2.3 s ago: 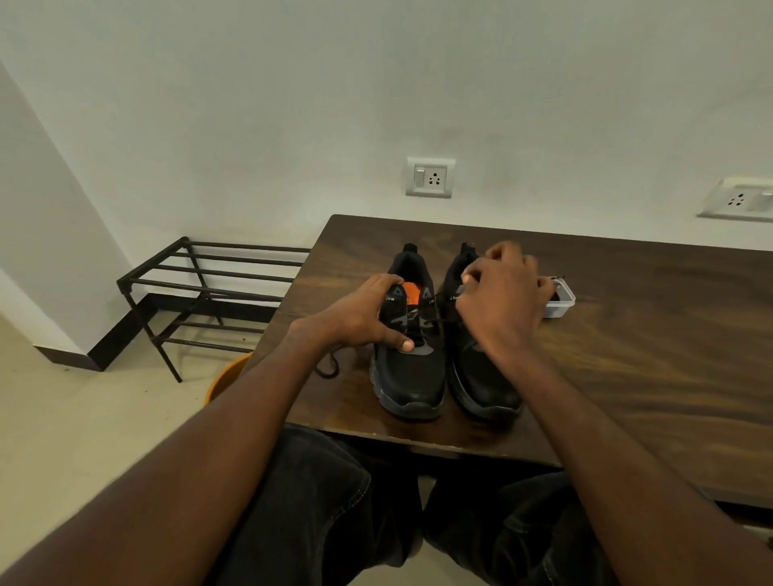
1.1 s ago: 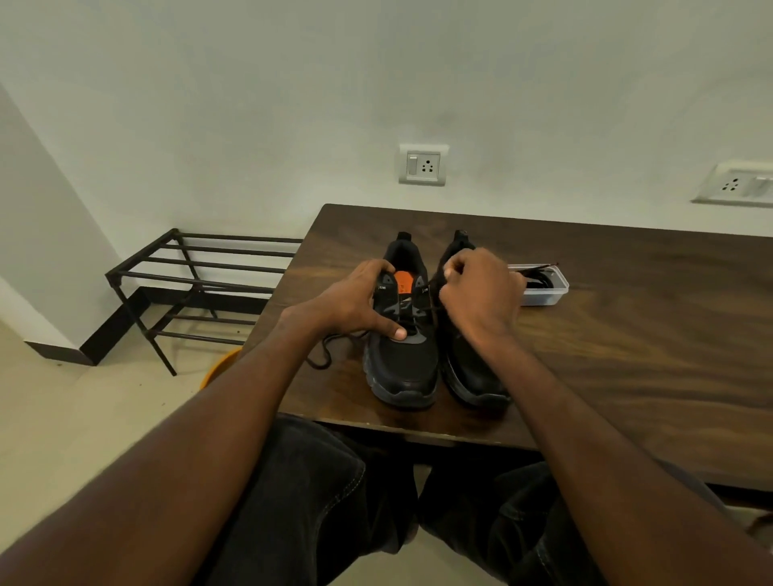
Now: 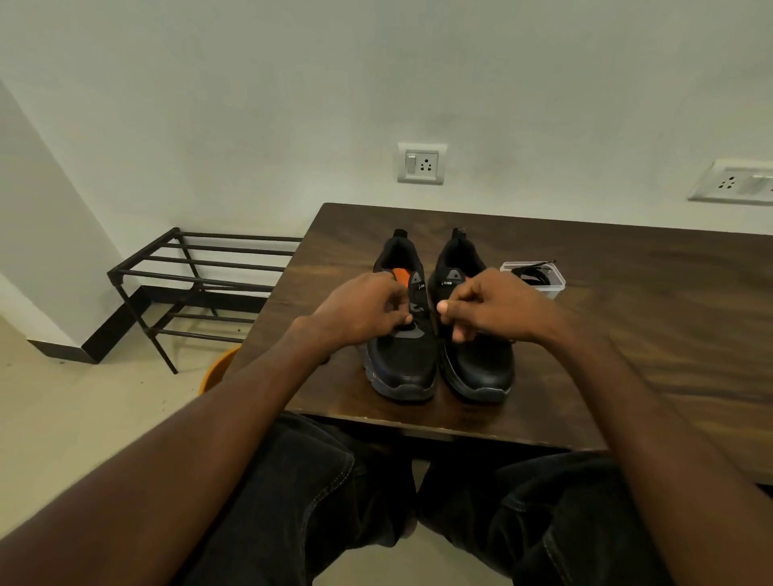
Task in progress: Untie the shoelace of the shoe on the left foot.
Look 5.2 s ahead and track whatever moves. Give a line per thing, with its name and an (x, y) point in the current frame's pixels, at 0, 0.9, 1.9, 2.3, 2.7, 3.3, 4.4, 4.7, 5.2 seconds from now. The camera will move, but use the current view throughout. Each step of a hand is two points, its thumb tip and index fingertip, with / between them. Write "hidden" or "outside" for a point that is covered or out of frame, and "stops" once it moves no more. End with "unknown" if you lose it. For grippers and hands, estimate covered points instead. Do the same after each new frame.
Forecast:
black shoelace: (418, 313) (394, 296) (389, 287) (395, 305) (383, 296) (376, 265) (370, 317) (338, 350) (404, 295)
left hand: (410, 315)/(401, 313) (379, 292)/(389, 293) (388, 244)/(397, 248) (397, 304)/(397, 302) (388, 254)/(388, 258) (356, 233)/(371, 232) (374, 307)/(360, 304) (401, 340)/(380, 273) (407, 335)/(379, 300)
right hand: (442, 308)/(446, 325) (414, 355)/(411, 281) (408, 351)/(411, 279) (404, 352)/(408, 279) (406, 352)/(408, 281) (409, 354)/(409, 283) (396, 310)/(401, 299) (396, 307)/(402, 309) (413, 288)/(413, 283)

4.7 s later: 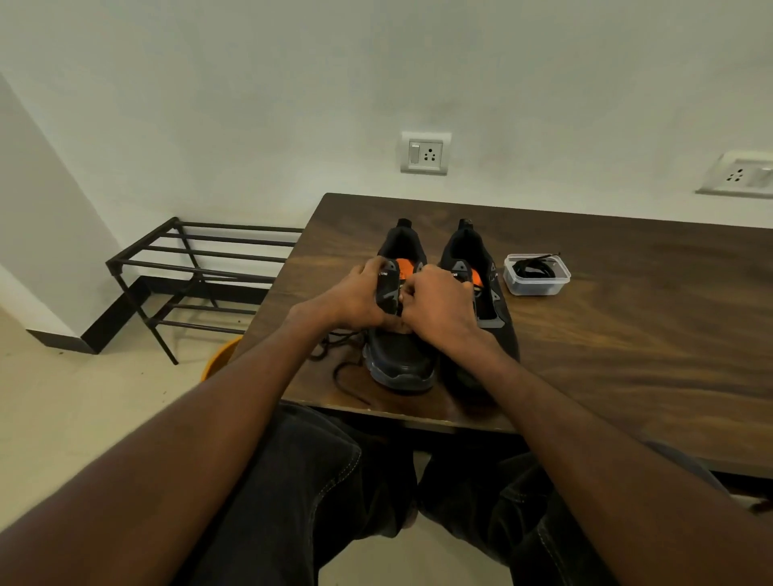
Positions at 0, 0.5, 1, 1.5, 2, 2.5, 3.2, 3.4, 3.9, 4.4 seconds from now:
black shoelace: (342, 342) (408, 287) (426, 283) (343, 339) (428, 290) (417, 289) (425, 289) (342, 341) (343, 340) (416, 287)
left hand: (405, 332)/(384, 264) (411, 327)/(382, 291) (419, 331)/(388, 260) (407, 329)/(392, 249) (412, 327)/(391, 252) (415, 325)/(392, 253) stops
right hand: (400, 299)/(406, 301) (418, 280)/(417, 274) (456, 277)/(462, 280) (408, 296)/(407, 278) (466, 277)/(476, 263) (427, 280)/(429, 272) (466, 278)/(477, 260) (413, 288)/(417, 274) (405, 293)/(407, 279) (430, 276)/(434, 259)

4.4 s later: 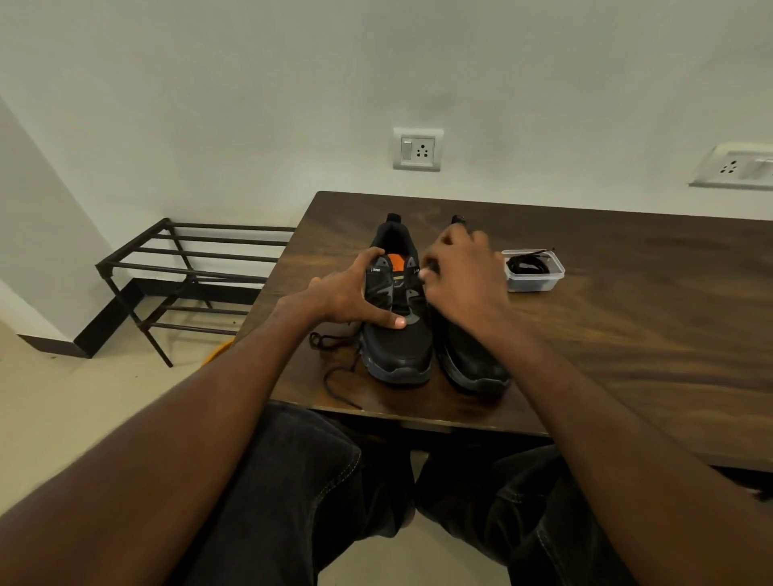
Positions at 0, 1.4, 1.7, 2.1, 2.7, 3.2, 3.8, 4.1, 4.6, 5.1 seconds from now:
black shoelace: (408, 285) (407, 295) (407, 300) (363, 317) (369, 307) (366, 312) (340, 346) (371, 298) (366, 276) (360, 316)
left hand: (411, 323)/(384, 253) (400, 297)/(390, 283) (403, 304)/(406, 299) (384, 295)/(389, 299) (387, 271)/(393, 285) (397, 269)/(402, 272) (389, 290)/(387, 295) (390, 241)/(390, 241) (348, 208)/(361, 213) (392, 255)/(400, 264)
right hand: (422, 274)/(426, 257) (431, 287)/(437, 302) (424, 314)/(417, 283) (410, 345)/(398, 277) (403, 343)/(403, 268) (405, 342)/(407, 267) (381, 327)/(398, 262) (391, 331)/(405, 265) stops

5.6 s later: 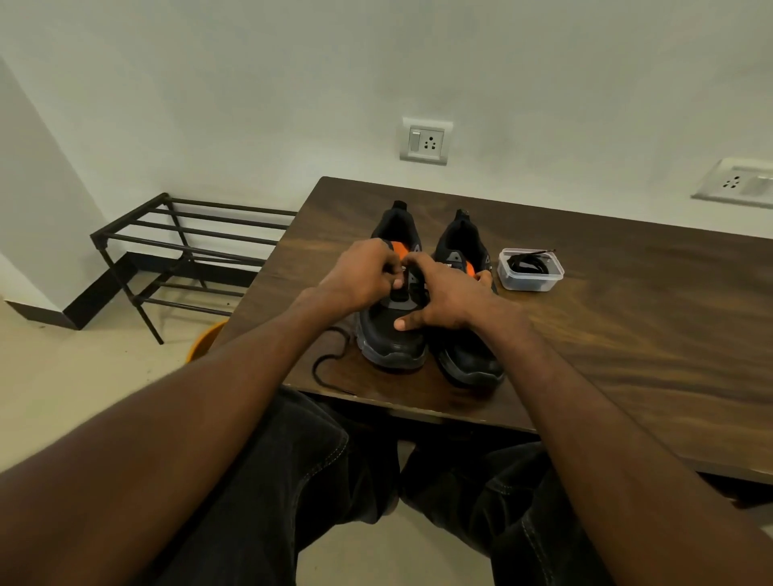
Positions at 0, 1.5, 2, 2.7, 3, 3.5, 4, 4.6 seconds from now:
left hand: (395, 279)/(398, 284) (397, 318)/(398, 253) (397, 317)/(405, 256) (400, 314)/(405, 259) (398, 313)/(403, 265) (404, 307)/(400, 269) (384, 316)/(404, 267) (394, 311)/(402, 258)
right hand: (393, 320)/(407, 252) (405, 283)/(408, 285) (397, 297)/(407, 278) (407, 284)/(407, 274) (427, 274)/(428, 279) (404, 279)/(410, 267) (458, 252)/(460, 258) (428, 266)/(435, 269)

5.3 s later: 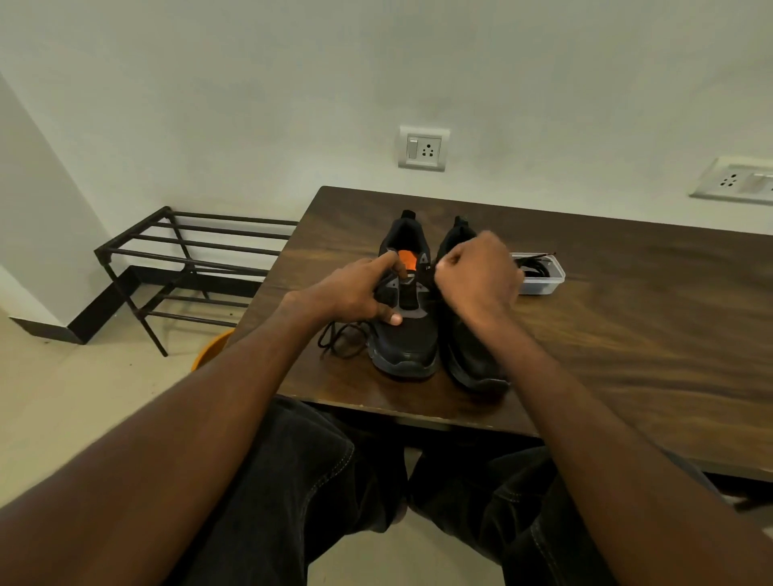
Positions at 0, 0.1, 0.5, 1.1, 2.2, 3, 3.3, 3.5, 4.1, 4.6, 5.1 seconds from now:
black shoelace: (345, 337) (345, 336) (344, 338) (344, 338) (347, 341) (497, 250) (501, 279) (439, 289) (440, 299) (451, 285) (494, 264)
left hand: (398, 319)/(404, 275) (397, 319)/(404, 273) (398, 319)/(407, 263) (399, 318)/(413, 262) (415, 313)/(416, 288) (422, 333)/(413, 257) (422, 332)/(412, 258) (420, 331)/(410, 256) (416, 335)/(411, 258) stops
right hand: (447, 260)/(445, 265) (474, 254)/(472, 252) (405, 298)/(409, 280) (444, 282)/(446, 269) (458, 288)/(459, 301) (514, 215)/(515, 212) (425, 312)/(434, 302) (444, 278)/(441, 284) (431, 305)/(437, 303) (438, 294)/(441, 293) (486, 236)/(479, 241)

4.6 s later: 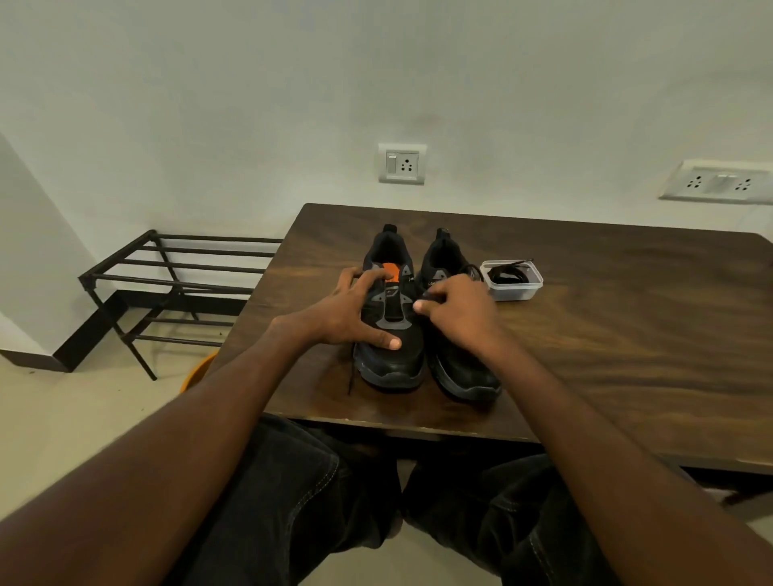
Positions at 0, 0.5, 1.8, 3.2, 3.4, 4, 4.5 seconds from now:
black shoelace: (430, 296) (468, 274) (460, 220) (434, 282) (428, 268) (397, 231) (428, 256)
left hand: (397, 346)/(390, 273) (396, 346)/(389, 273) (447, 316)/(439, 255) (449, 262)/(459, 257) (436, 247)/(448, 249) (381, 233)/(399, 214) (428, 270)/(438, 273)
right hand: (417, 305)/(421, 304) (459, 247)/(452, 252) (468, 219)/(465, 220) (444, 264)/(434, 259) (445, 268)/(438, 248) (417, 278)/(412, 281) (433, 265)/(422, 246)

